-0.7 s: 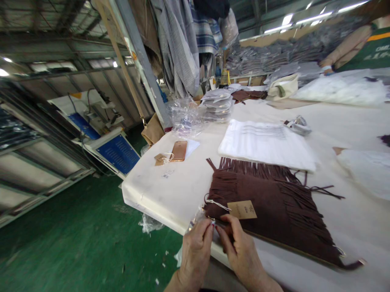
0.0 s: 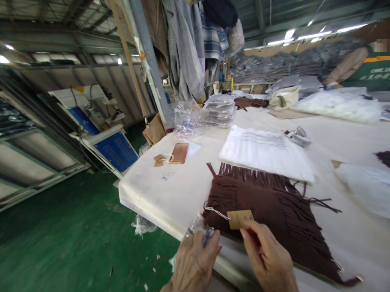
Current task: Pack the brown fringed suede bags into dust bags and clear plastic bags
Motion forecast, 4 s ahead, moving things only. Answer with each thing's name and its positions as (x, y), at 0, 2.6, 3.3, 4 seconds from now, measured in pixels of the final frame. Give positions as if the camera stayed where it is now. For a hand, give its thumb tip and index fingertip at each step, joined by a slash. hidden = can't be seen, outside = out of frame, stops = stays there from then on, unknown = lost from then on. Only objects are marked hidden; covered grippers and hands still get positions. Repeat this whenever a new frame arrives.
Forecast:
brown fringed suede bag: (267, 214) (265, 197) (267, 168) (264, 184)
left hand: (212, 244)/(217, 231) (231, 169)/(222, 179) (247, 172)/(253, 179) (252, 207)/(267, 198)

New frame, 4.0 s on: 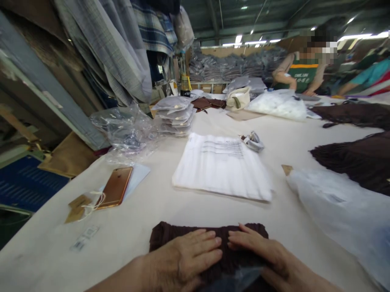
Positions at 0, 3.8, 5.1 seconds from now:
brown fringed suede bag: (210, 258) (214, 275) (214, 275)

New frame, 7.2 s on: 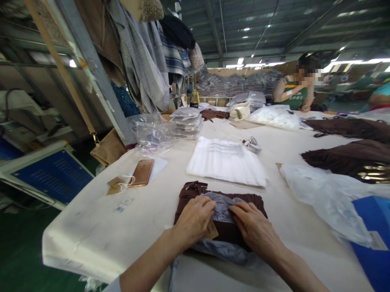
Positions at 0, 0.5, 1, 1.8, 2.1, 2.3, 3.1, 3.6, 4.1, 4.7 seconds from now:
kraft paper hang tag: (211, 230) (211, 230) (211, 230) (211, 230) (211, 230) (211, 230) (211, 230) (207, 242) (203, 258) (203, 258)
left hand: (214, 216)/(217, 211) (210, 230)/(213, 230) (202, 207)/(208, 197) (207, 246)/(205, 230) (206, 244)/(201, 224) (189, 225)/(187, 220) (201, 238)/(195, 227) (207, 233)/(200, 234) (206, 237)/(196, 247) (194, 242)/(198, 225)
right hand: (237, 213)/(229, 209) (237, 214)/(229, 212) (227, 210)/(218, 200) (223, 212)/(217, 200) (223, 213)/(217, 200) (222, 213)/(217, 200) (223, 214)/(215, 201) stops

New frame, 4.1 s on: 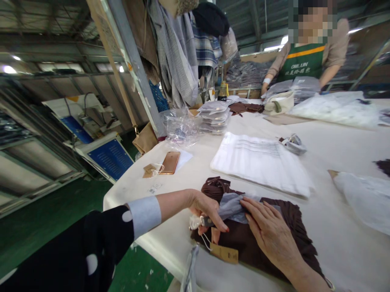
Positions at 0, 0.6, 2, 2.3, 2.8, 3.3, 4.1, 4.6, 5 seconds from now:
kraft paper hang tag: (225, 254) (225, 254) (223, 226) (222, 226) (223, 227) (223, 229) (176, 194) (172, 200) (172, 199)
left hand: (228, 234)/(216, 241) (214, 236)/(219, 220) (218, 226)/(213, 212) (219, 227)/(211, 216) (214, 219)/(215, 214) (216, 224)/(218, 220) (176, 194)/(173, 199) (187, 207)/(186, 209) (178, 204)/(179, 206)
right hand: (248, 216)/(241, 203) (248, 216)/(240, 204) (249, 215)/(240, 204) (248, 206)/(241, 206) (253, 211)/(247, 213) (255, 221)/(250, 218) (254, 223)/(250, 220) stops

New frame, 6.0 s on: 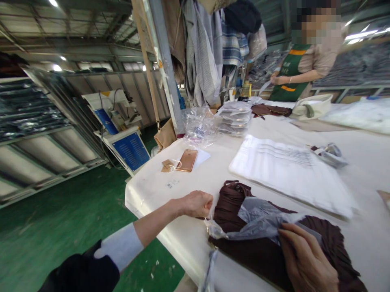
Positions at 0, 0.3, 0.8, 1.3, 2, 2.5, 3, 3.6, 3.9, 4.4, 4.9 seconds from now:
kraft paper hang tag: (192, 197) (192, 198) hidden hidden (203, 222) (192, 223) (191, 230) (191, 230) (191, 230) (191, 230) hidden
left hand: (206, 212)/(209, 212) (208, 219)/(210, 220) (197, 225)/(192, 218) (195, 215)/(198, 216) (224, 213)/(221, 208) (192, 237)/(196, 216) (211, 214)/(207, 221) (237, 207)/(232, 213) (232, 183)/(226, 189) (250, 183)/(246, 182) (237, 206)/(253, 196)

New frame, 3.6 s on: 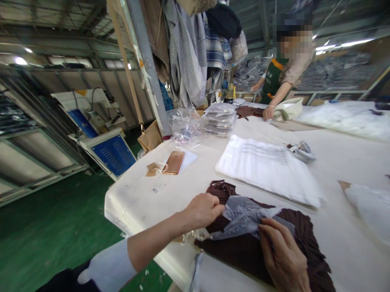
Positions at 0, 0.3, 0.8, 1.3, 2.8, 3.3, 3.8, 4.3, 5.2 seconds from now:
brown fringed suede bag: (262, 236) (259, 234) (255, 229) (256, 237) (254, 240) (250, 239) (249, 217) stops
left hand: (221, 207)/(217, 213) (217, 183)/(212, 189) (233, 182)/(231, 181) (222, 205)/(236, 194) (227, 204)/(229, 198) (218, 190)/(222, 185) (241, 181)/(242, 170) (250, 175)/(247, 167) (261, 176)/(260, 169)
right hand: (264, 233)/(259, 227) (264, 233)/(259, 227) (264, 235)/(259, 227) (264, 234)/(259, 228) (267, 234)/(259, 224) (321, 218)/(314, 212) (266, 186)/(264, 177) (274, 176)/(267, 178) (275, 178)/(279, 177)

